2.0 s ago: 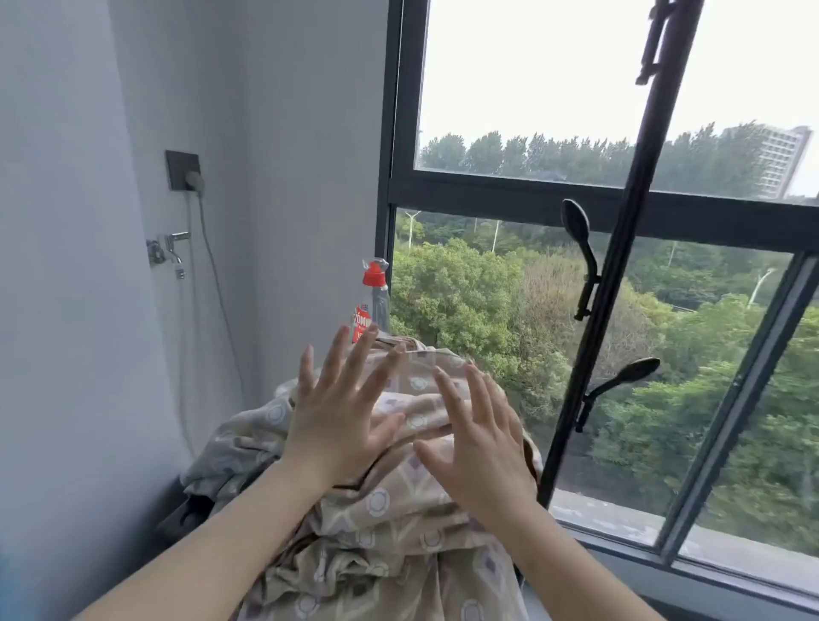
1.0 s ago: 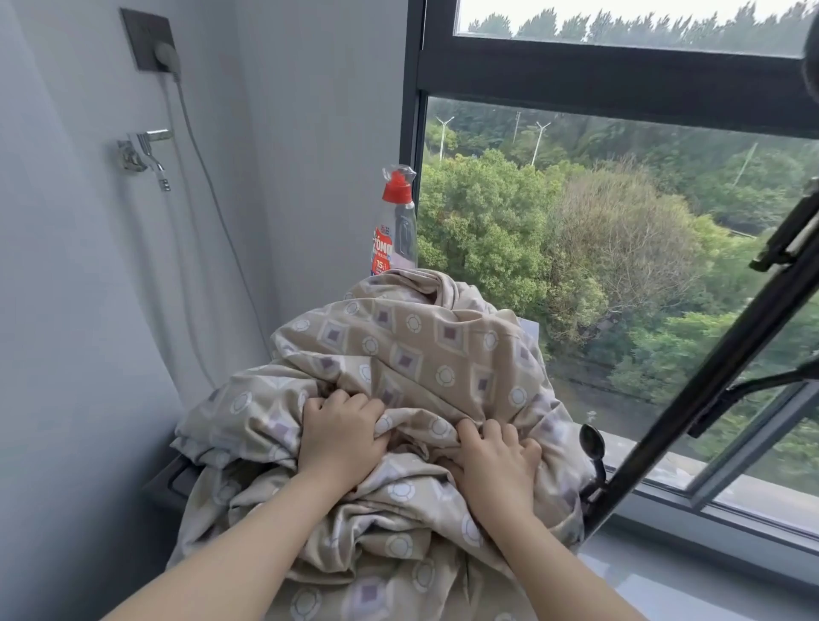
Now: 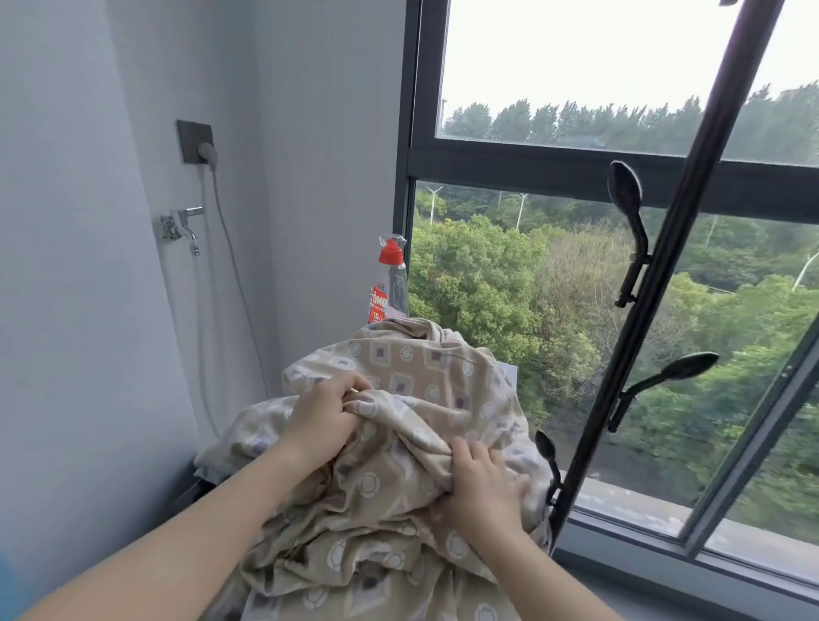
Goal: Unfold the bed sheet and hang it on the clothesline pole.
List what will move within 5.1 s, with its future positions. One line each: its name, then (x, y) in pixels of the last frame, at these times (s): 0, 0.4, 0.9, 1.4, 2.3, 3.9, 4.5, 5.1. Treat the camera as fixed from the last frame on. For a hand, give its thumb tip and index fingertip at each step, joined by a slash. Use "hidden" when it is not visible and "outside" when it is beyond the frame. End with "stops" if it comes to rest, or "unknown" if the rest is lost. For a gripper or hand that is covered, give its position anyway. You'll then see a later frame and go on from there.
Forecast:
beige patterned bed sheet: (390, 480) (387, 473) (384, 454) (385, 434) (488, 228) hidden hidden outside
left hand: (366, 410)/(377, 395) (370, 413)/(355, 339) (349, 421)/(330, 370) (347, 376)/(342, 368) outside unknown
right hand: (455, 486)/(451, 433) (464, 439)/(469, 361) (430, 435)/(471, 378) (441, 395)/(443, 374) outside unknown

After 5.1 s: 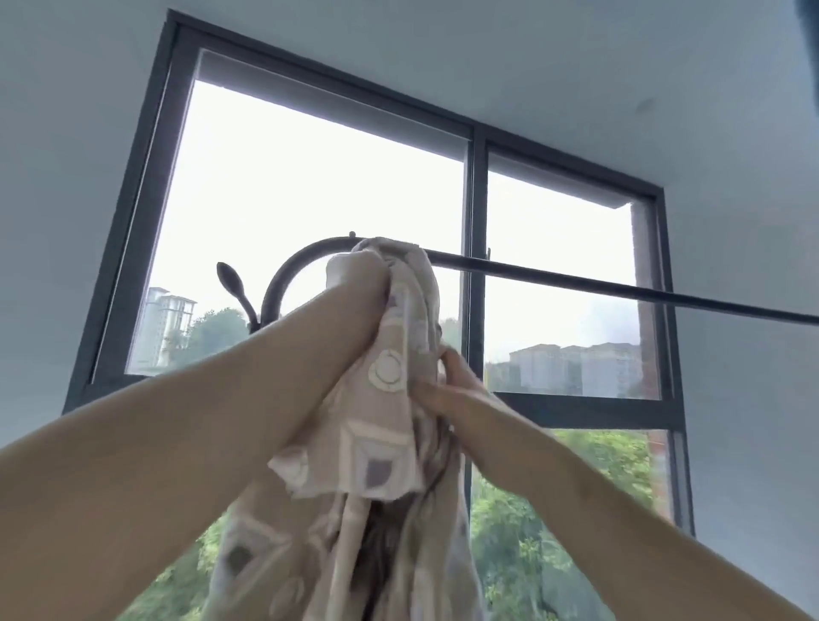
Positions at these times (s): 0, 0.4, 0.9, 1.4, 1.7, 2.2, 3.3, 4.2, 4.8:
beige patterned bed sheet: (371, 461) (449, 455) (448, 452) (446, 481) (434, 481) (470, 500) (468, 496) (485, 411) (422, 376)
left hand: (384, 245)/(397, 253) (468, 372)/(440, 287) (397, 277)/(397, 305) (435, 312)/(438, 301) (413, 313)/(424, 301) (445, 415)/(450, 414) (452, 359)/(453, 369) (486, 249)/(459, 268) (405, 200)/(398, 201)
right hand: (383, 387)/(400, 350) (478, 294)/(473, 296) (534, 287)/(537, 284) (518, 301)/(489, 320) (464, 372)/(468, 385) (469, 322)/(465, 319) (441, 340)/(460, 342) (498, 255)/(521, 284) (524, 342)/(538, 351)

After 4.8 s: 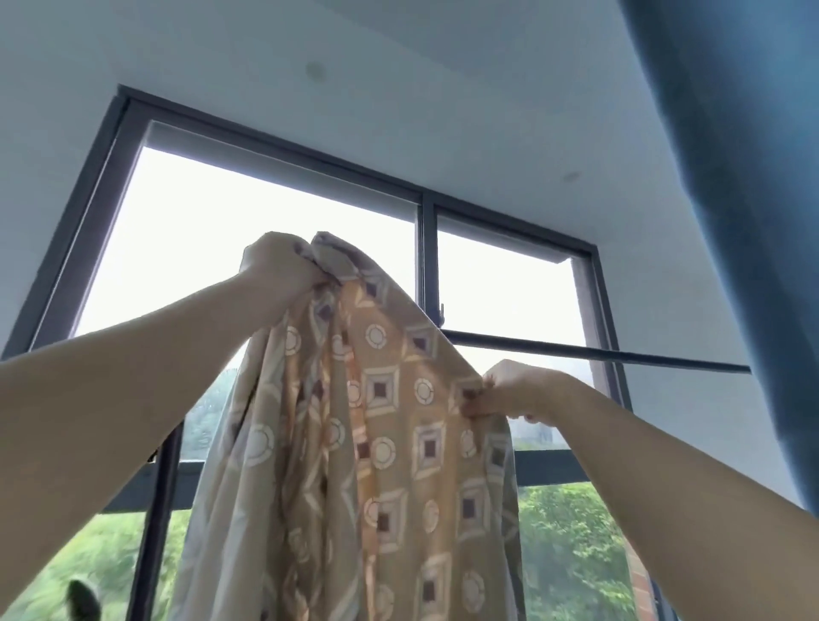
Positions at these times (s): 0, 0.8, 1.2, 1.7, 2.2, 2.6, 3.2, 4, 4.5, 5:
beige patterned bed sheet: (352, 455) (403, 470) (394, 497) (366, 499) (395, 494) (388, 497) (417, 517) (455, 461) (479, 505) (466, 523)
left hand: (332, 270)/(325, 270) (348, 300)/(335, 302) (367, 347)/(349, 343) (366, 345)/(355, 339) (340, 341)/(328, 336) (393, 332)/(385, 341) (403, 364)/(393, 376) (391, 253)/(384, 283) (416, 326)/(386, 346) (430, 390)/(412, 388)
right hand: (460, 410)/(474, 419) (499, 292)/(492, 312) (413, 321)/(429, 334) (412, 353)/(419, 352) (435, 326)/(442, 344) (385, 374)/(389, 376) (407, 414)/(401, 373) (549, 325)/(548, 311) (521, 354)/(522, 294) (479, 340)/(479, 353)

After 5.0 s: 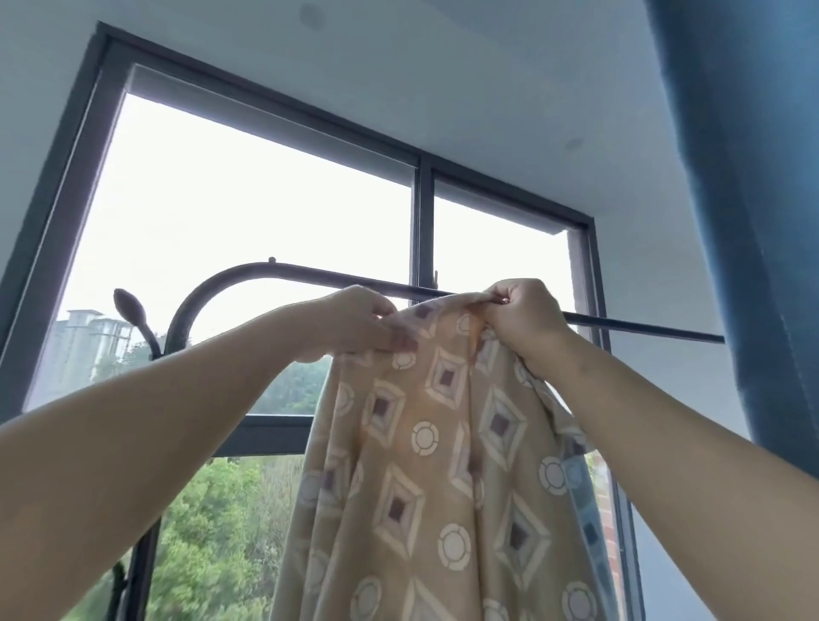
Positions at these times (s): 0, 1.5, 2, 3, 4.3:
beige patterned bed sheet: (448, 467) (439, 483) (426, 502) (442, 508) (412, 526)
left hand: (420, 346)/(403, 345) (375, 376)/(362, 379) (363, 361)/(323, 373) (363, 383)/(354, 389) (342, 320)/(338, 340)
right hand: (468, 301)/(468, 314) (474, 304)/(471, 306) (495, 345)/(519, 363) (497, 326)/(504, 341) (447, 382)/(447, 376)

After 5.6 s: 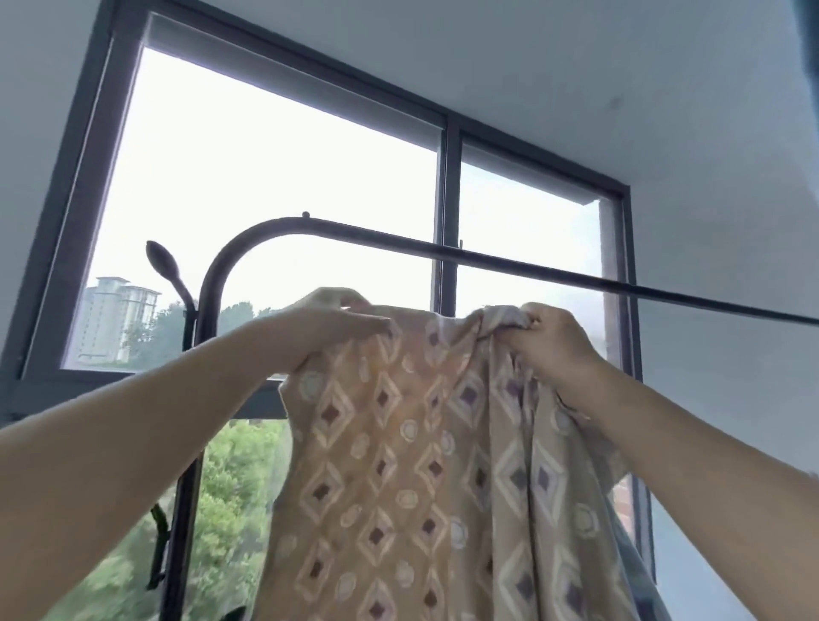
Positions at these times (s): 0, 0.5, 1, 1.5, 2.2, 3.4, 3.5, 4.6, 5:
beige patterned bed sheet: (442, 474) (456, 471) (416, 484) (386, 473) (375, 462) (366, 474) (368, 473) (371, 453) (340, 455)
left hand: (396, 324)/(379, 321) (461, 365)/(456, 363) (438, 376)/(430, 369) (368, 327)/(356, 326) (389, 318)/(389, 322) (371, 330)/(375, 336) (359, 336)/(364, 338) unknown
right hand: (499, 323)/(511, 336) (455, 264)/(472, 257) (428, 279)/(439, 286) (541, 272)/(528, 278) (404, 439)/(395, 421) (392, 469)/(393, 465) (414, 446)/(417, 448) (399, 444)/(381, 428) (409, 516)/(412, 513)

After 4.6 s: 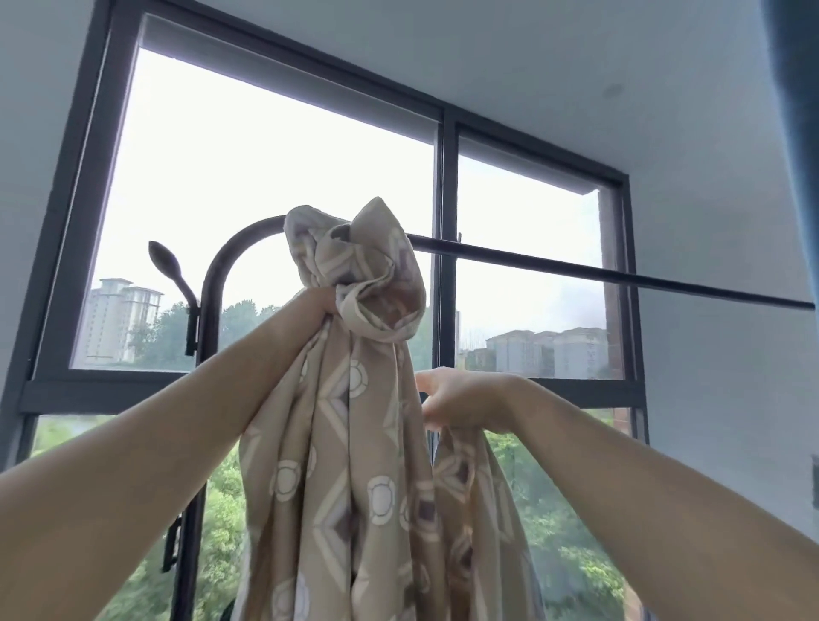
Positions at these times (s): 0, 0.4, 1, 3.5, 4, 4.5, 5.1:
beige patterned bed sheet: (371, 442) (341, 443) (368, 457) (380, 460) (371, 450) (385, 430) (423, 398)
right hand: (397, 432)/(380, 418) (408, 500)/(410, 497) (414, 289)/(410, 295) (411, 295)/(405, 313) (449, 361)/(451, 377) (379, 368)/(398, 316) (473, 313)/(505, 265)

